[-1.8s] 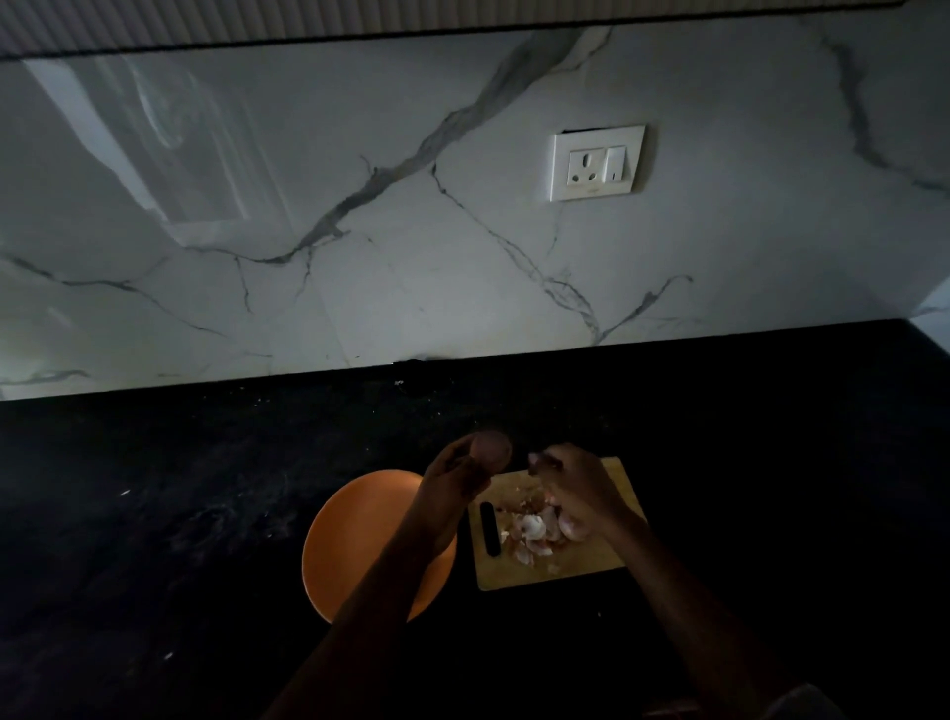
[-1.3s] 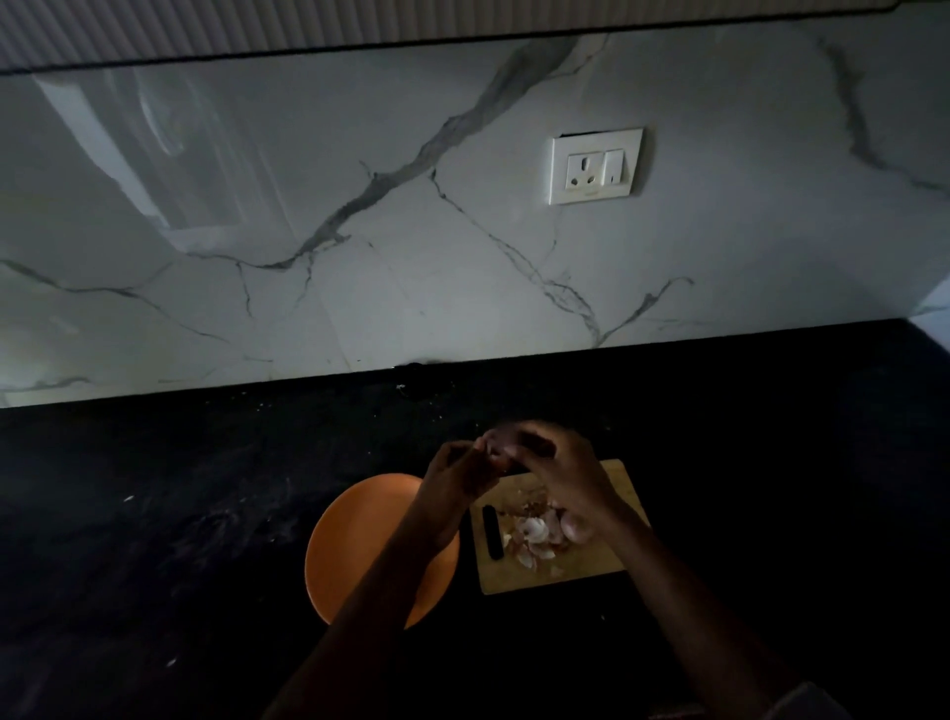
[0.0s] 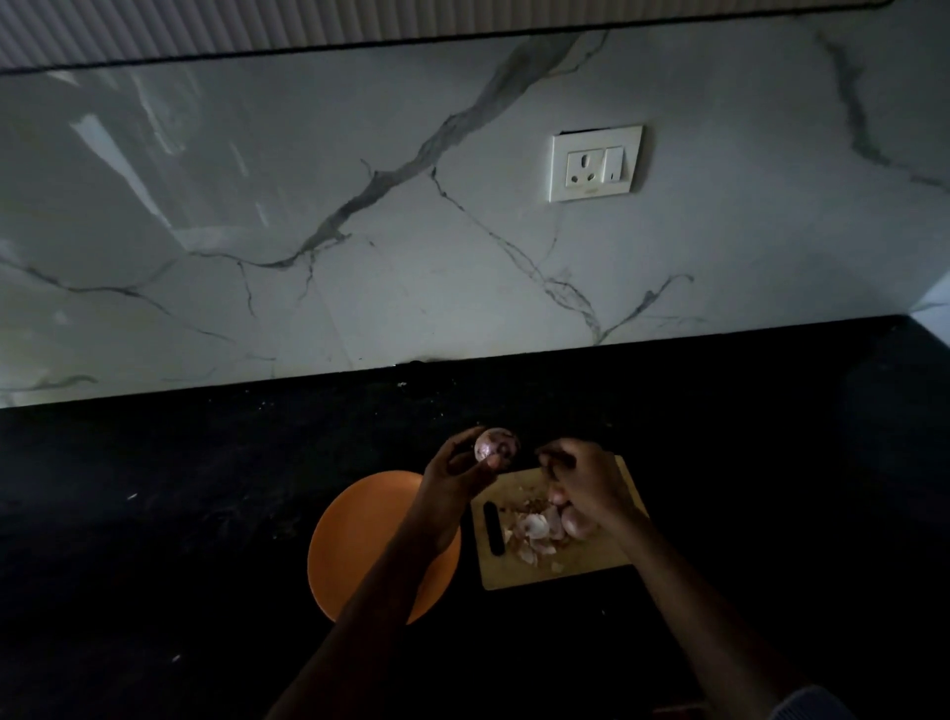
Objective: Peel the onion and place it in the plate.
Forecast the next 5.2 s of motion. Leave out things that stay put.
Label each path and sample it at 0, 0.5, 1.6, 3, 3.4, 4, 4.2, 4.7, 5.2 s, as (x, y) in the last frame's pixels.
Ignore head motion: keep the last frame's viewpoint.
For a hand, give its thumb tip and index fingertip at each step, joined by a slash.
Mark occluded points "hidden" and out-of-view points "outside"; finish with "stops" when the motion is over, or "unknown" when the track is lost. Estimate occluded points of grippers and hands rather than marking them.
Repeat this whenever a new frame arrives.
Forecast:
right hand: (545, 454)/(538, 454) (511, 432)/(504, 422) (512, 429)/(502, 420) (538, 470)/(532, 461) (509, 436)/(501, 427) (541, 431)/(533, 435) (541, 469)/(538, 463) (512, 441)/(502, 428) (515, 445)/(509, 431)

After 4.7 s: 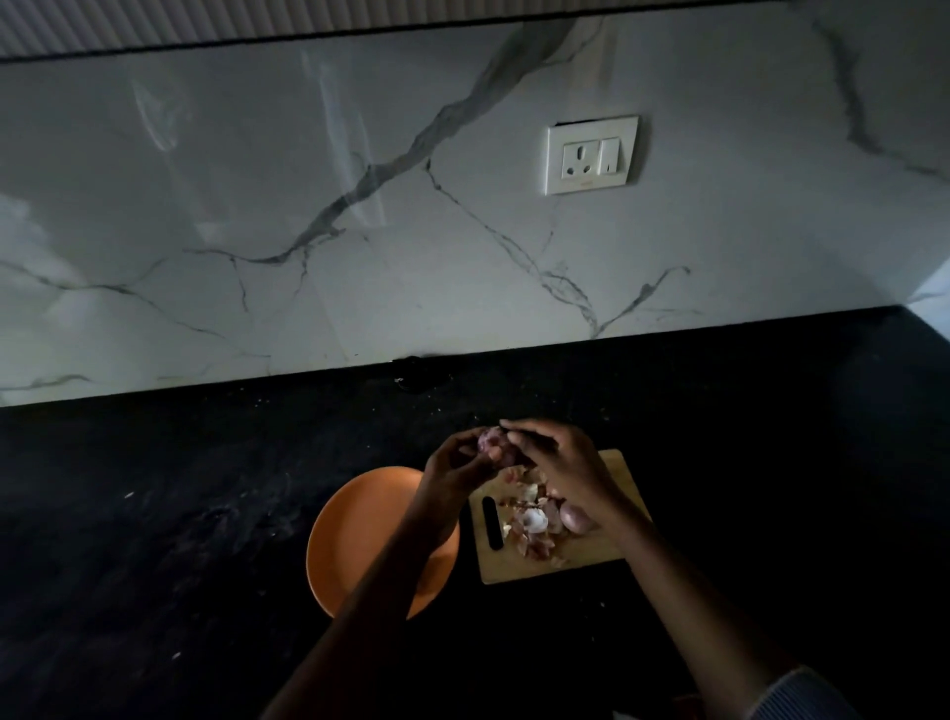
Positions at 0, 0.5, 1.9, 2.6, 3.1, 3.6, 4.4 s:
left hand: (496, 452)/(494, 436) (492, 457)/(487, 439) (497, 441)/(497, 431) (482, 427)/(502, 424) (481, 433)/(500, 432) (490, 430)/(491, 419) (492, 442)/(485, 425)
right hand: (510, 436)/(500, 423) (513, 440)/(506, 426) (503, 423)/(507, 431) (504, 428)/(503, 407) (519, 417)/(519, 421) (520, 409)/(520, 424) (522, 424)/(520, 423)

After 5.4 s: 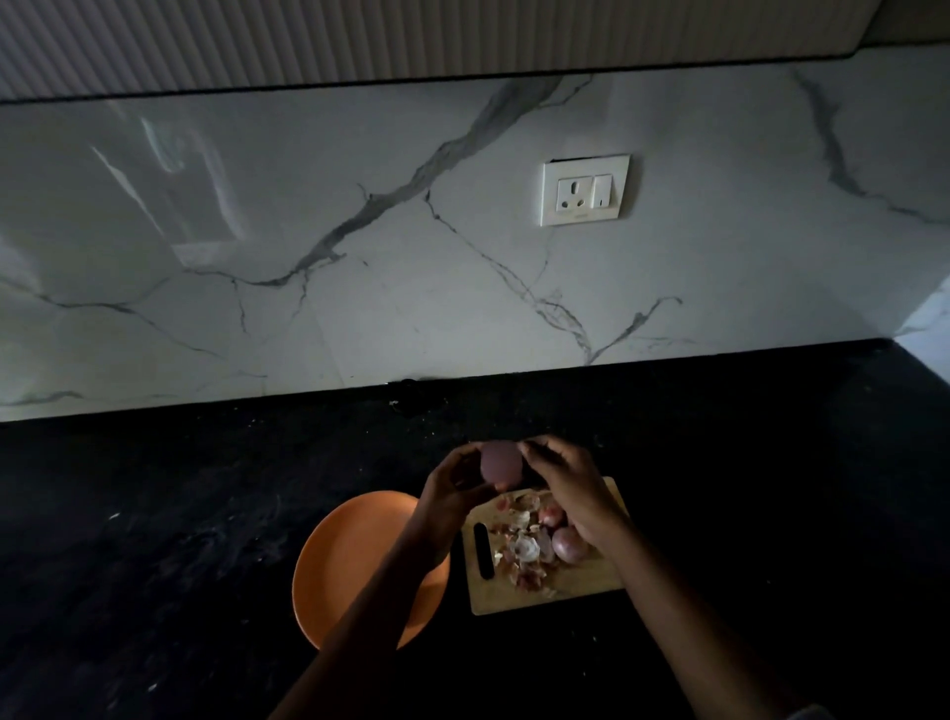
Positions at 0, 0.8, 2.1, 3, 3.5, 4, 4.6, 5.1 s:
left hand: (504, 491)/(492, 453) (501, 478)/(484, 455) (496, 490)/(488, 455) (489, 478)/(484, 447) (492, 487)/(486, 449) (488, 481)/(481, 449) (497, 490)/(490, 454) (487, 489)/(483, 450)
right hand: (522, 445)/(514, 450) (502, 448)/(504, 448) (508, 447)/(512, 464) (503, 473)/(505, 449) (498, 455)/(498, 443) (519, 443)/(514, 439) (518, 444)/(516, 449) (512, 466)/(509, 450)

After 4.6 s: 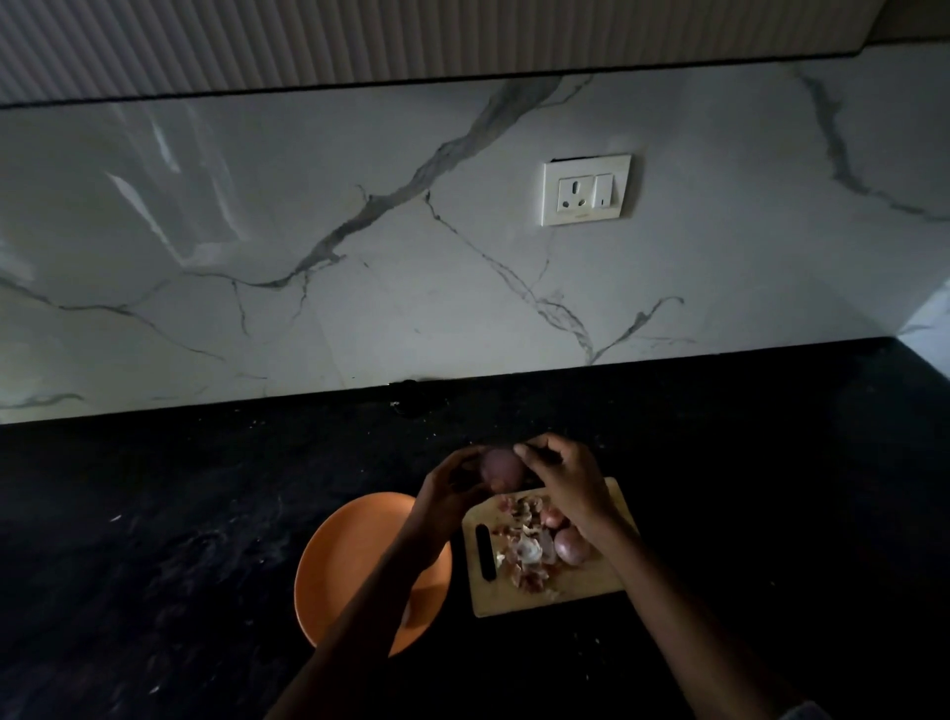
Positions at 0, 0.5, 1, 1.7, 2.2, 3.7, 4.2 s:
right hand: (520, 446)/(518, 451) (514, 468)/(511, 452) (534, 466)/(526, 462) (514, 464)/(514, 460) (507, 461)/(500, 446) (500, 461)/(499, 434) (508, 448)/(506, 445)

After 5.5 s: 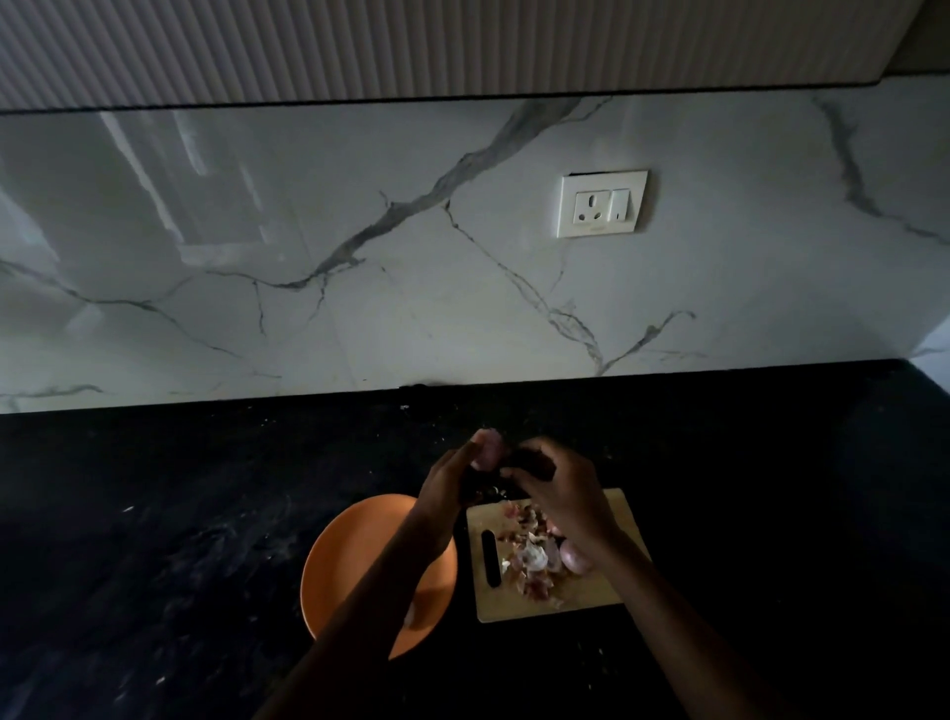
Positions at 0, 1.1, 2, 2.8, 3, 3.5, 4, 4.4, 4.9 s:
small red onion: (487, 448) (495, 471) (493, 463) (488, 457) (493, 457) stops
right hand: (504, 472)/(512, 449) (510, 467)/(510, 459) (508, 462)/(510, 455) (501, 455)/(503, 447) (507, 452)/(506, 448) (515, 447)/(513, 449) (505, 453)/(509, 444) (513, 455)/(515, 443) (516, 448)/(516, 432)

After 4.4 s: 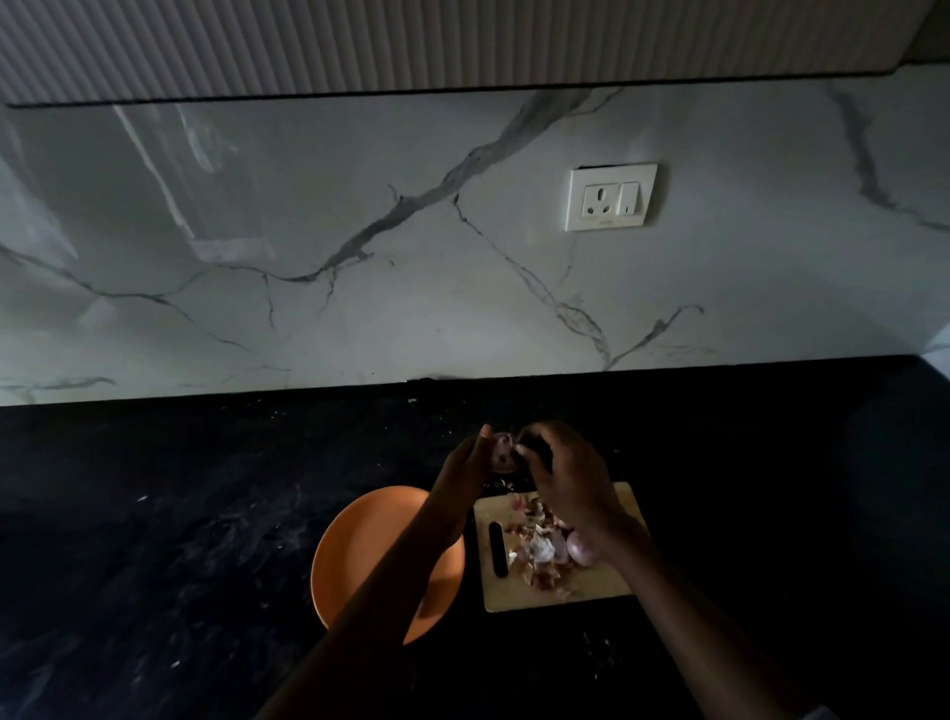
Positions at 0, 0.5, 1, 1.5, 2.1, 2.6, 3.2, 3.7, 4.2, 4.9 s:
left hand: (492, 438)/(517, 453) (487, 431)/(509, 447) (492, 430)/(517, 446) (478, 434)/(504, 439) (500, 440)/(512, 435) (510, 449)/(511, 435) (495, 449)/(498, 433) (507, 454)/(501, 436) stops
right hand: (521, 447)/(523, 436) (524, 440)/(524, 425) (523, 435)/(523, 430) (559, 419)/(561, 419) (523, 444)/(520, 435) (534, 446)/(532, 432) (559, 455)/(560, 458) (528, 448)/(526, 439) (529, 458)/(535, 448) (540, 440)/(536, 426)

